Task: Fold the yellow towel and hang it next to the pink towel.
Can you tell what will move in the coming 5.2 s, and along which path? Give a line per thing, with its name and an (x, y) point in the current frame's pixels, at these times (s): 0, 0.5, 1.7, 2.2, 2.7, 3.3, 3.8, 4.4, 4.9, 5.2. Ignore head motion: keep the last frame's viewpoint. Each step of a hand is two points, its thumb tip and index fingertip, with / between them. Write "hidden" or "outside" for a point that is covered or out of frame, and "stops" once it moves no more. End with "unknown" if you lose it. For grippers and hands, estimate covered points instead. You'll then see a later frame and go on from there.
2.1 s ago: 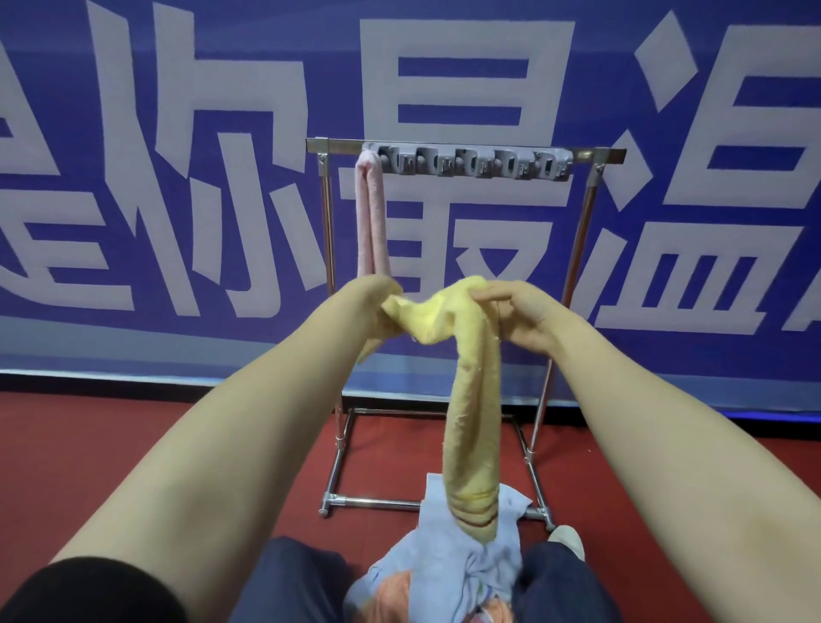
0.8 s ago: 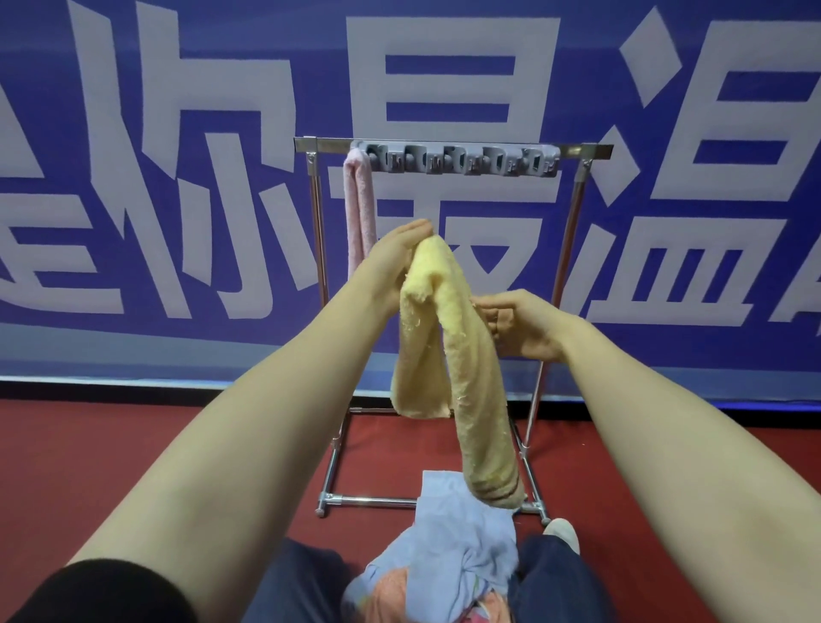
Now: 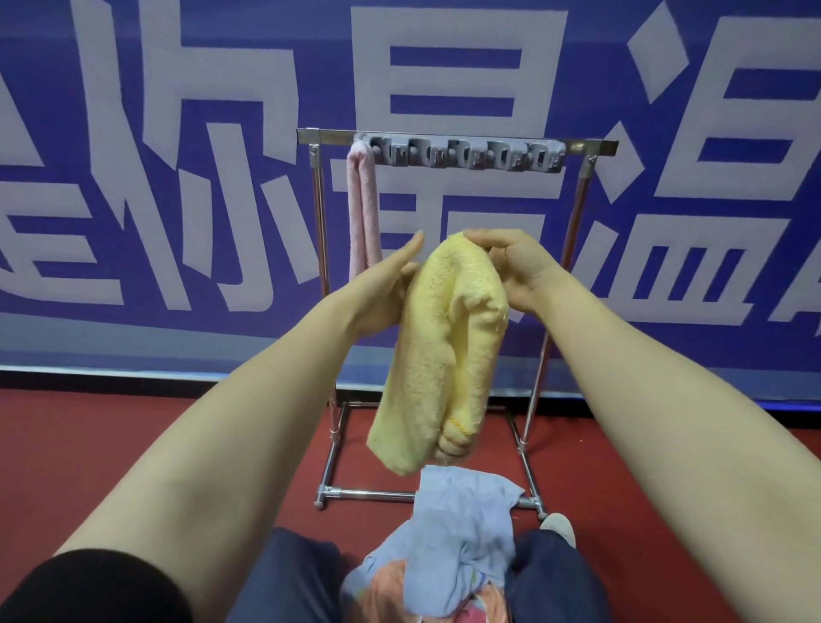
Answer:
yellow towel: (440, 347) (441, 302) (405, 221) (401, 231) (400, 231) (399, 226) (395, 226) (400, 220) (403, 216) (405, 215)
left hand: (427, 237)/(454, 282) (446, 204)/(459, 219) unknown
right hand: (458, 239)/(446, 252) (463, 205)/(446, 224) (407, 133)/(399, 146) (401, 151)/(392, 157) (408, 148)/(410, 169) (411, 162)/(405, 146) (399, 168)/(395, 174) (400, 223)/(413, 216) (398, 259)/(420, 243) (421, 271)/(424, 260)

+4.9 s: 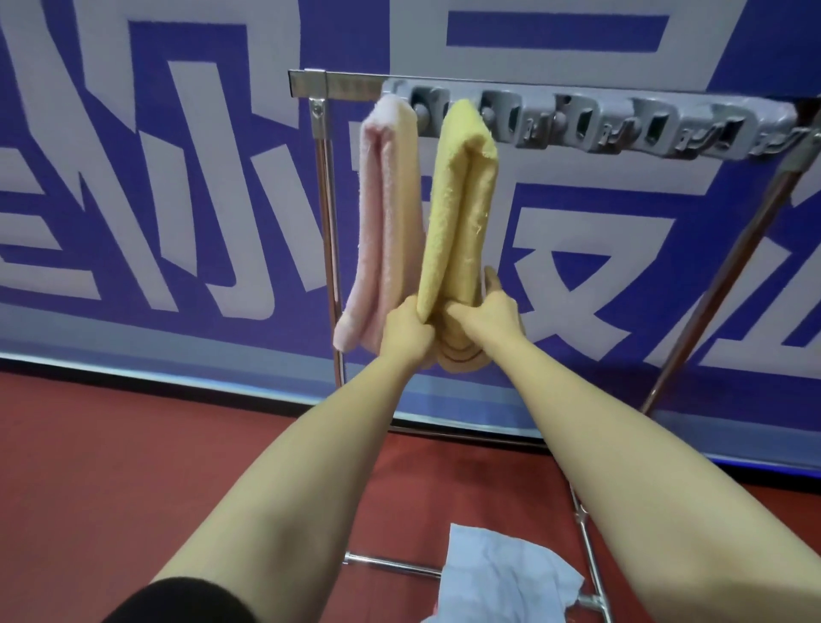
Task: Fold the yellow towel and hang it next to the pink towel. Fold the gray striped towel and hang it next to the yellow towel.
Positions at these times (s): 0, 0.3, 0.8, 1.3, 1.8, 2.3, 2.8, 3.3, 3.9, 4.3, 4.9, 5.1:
yellow towel: (459, 231) (461, 233) (454, 250) (524, 461) stops
gray striped towel: (504, 581) (504, 581) (504, 581) (504, 581) (504, 581) (504, 581) outside (496, 622) outside outside outside outside
left hand: (426, 328)/(432, 319) (426, 322)/(436, 318) (428, 387)/(438, 350) (430, 495)/(414, 434) outside outside outside outside (468, 592)/(475, 603) (497, 609)/(501, 598) outside outside
right hand: (445, 302)/(481, 270) (481, 319)/(486, 297) (445, 385)/(447, 319) (474, 492)/(487, 444) outside outside outside outside outside/(493, 605) (529, 615)/outside (582, 619)/(618, 590) outside/(564, 603)

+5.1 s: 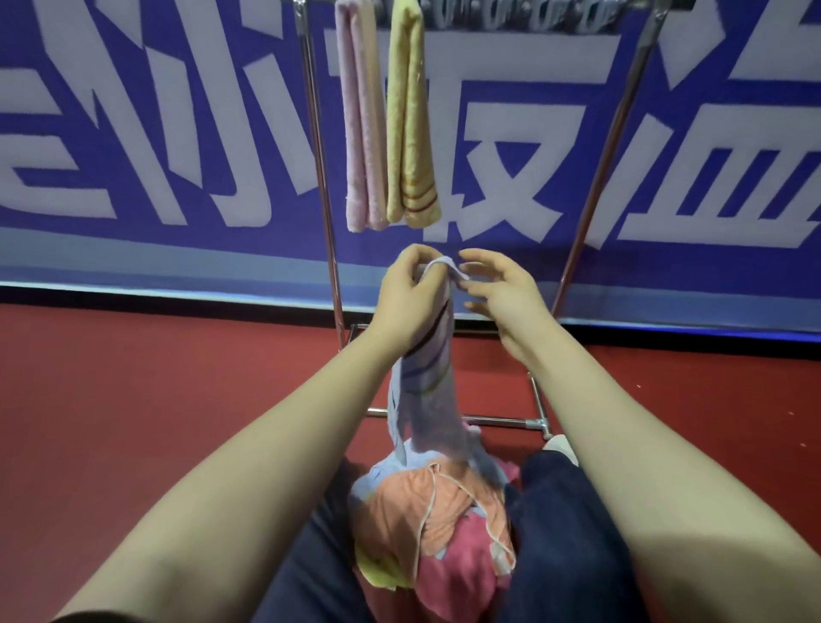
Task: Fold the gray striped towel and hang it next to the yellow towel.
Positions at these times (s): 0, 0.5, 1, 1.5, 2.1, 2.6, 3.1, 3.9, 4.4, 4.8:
gray striped towel: (427, 366) (447, 369) (502, 301) (497, 311) (465, 298) (473, 310) (469, 366) (445, 360) (469, 343) (467, 355)
left hand: (444, 261)/(446, 266) (452, 259)/(440, 233) (464, 263)/(459, 258) (474, 262)/(475, 259) (375, 150)/(368, 162) (366, 239)/(366, 242) (400, 223)/(397, 222) (472, 184)/(469, 168) (481, 192)/(477, 149) (454, 180)/(461, 145)
right hand: (470, 291)/(460, 257) (484, 229)/(479, 224) (547, 87)/(550, 82) (594, 47)/(597, 37) (617, 123)/(615, 121) (648, 166)/(640, 166) (570, 230)/(575, 228) (473, 177)/(463, 176) (490, 170)/(488, 167) (512, 169)/(501, 163)

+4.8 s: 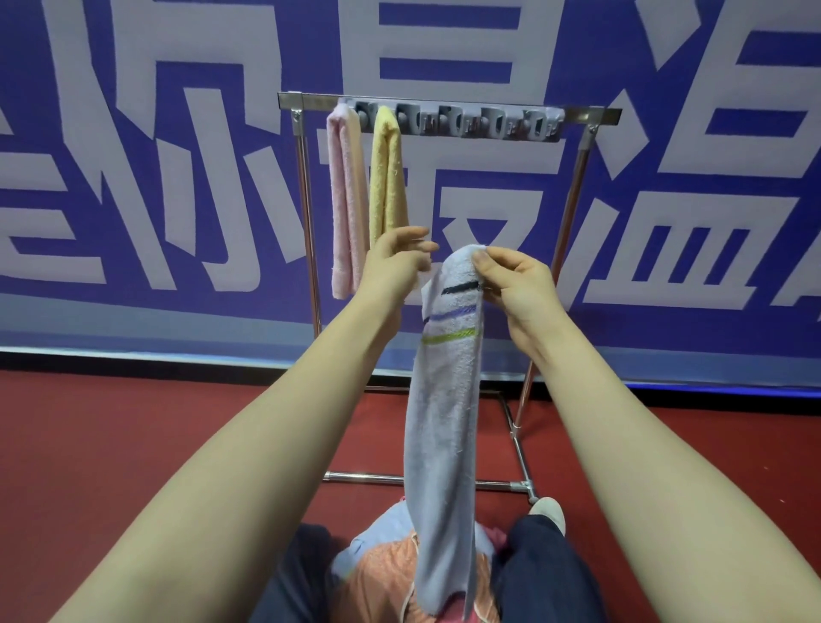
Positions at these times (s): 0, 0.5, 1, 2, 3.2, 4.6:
gray striped towel: (444, 417) (468, 395) (466, 374) (444, 381) (434, 380) (428, 373)
left hand: (425, 265)/(431, 237) (463, 288)/(453, 293) (417, 229)/(415, 230) (364, 170)/(372, 180) (409, 128)/(468, 168) (438, 174)/(439, 179)
right hand: (473, 257)/(464, 252) (519, 226)/(508, 227) (522, 243)/(522, 242) (507, 181)/(509, 191) (448, 172)/(445, 168) (467, 195)/(422, 235)

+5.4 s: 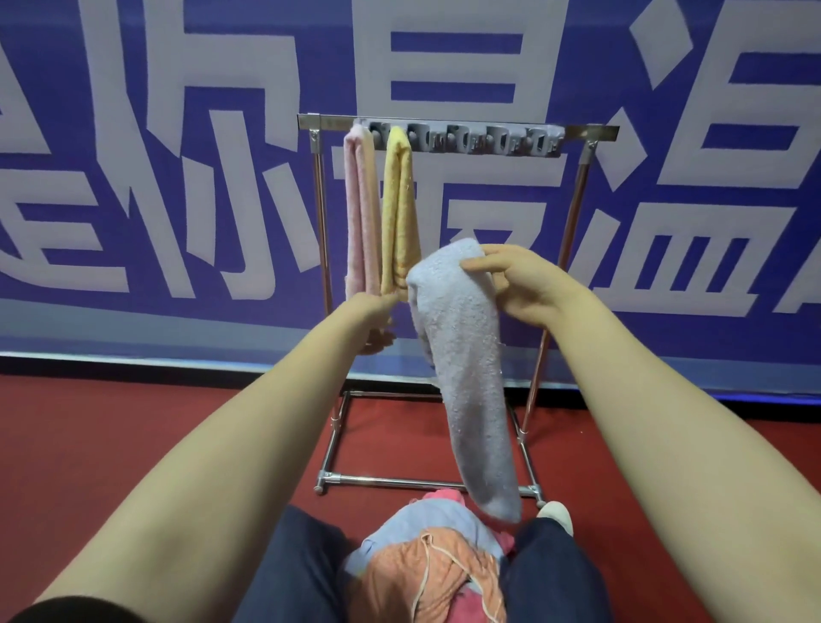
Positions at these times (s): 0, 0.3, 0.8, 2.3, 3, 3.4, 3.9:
gray striped towel: (464, 360) (466, 375) (449, 351) (459, 364) (445, 351) (444, 315) (471, 271)
left hand: (403, 295)/(399, 325) (451, 255)/(452, 272) (447, 258)/(433, 237) (439, 283)/(444, 260) (384, 288)/(382, 294) (452, 199)/(458, 209) (469, 173)/(462, 186)
right hand: (458, 268)/(445, 263) (485, 258)/(474, 259) (490, 270)/(497, 241) (482, 265)/(477, 263) (444, 253)/(442, 235) (460, 206)/(452, 184) (468, 168)/(460, 157)

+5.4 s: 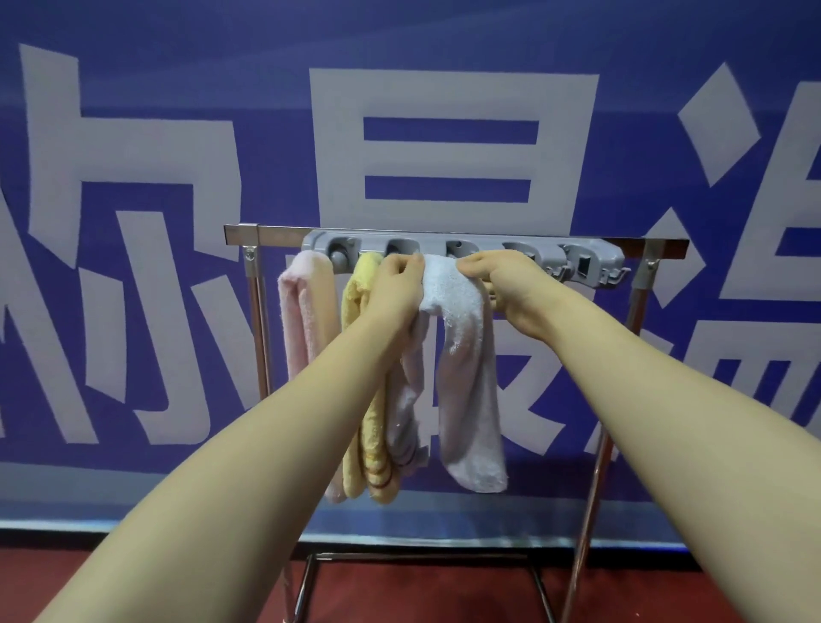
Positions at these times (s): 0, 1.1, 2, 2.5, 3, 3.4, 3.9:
gray striped towel: (452, 370) (442, 377) (435, 370) (434, 360) (427, 360) (432, 363) (435, 377)
left hand: (419, 248)/(426, 274) (411, 330)/(429, 337) (417, 390)/(423, 414) (403, 386)/(424, 404) (401, 486)/(393, 487) (413, 528)/(413, 479) (393, 604)/(380, 558)
right hand: (457, 268)/(448, 269) (461, 310)/(445, 338) (435, 403)/(437, 415) (469, 393)/(447, 405) (474, 449)/(447, 453) (466, 463)/(434, 473) (468, 556)/(456, 566)

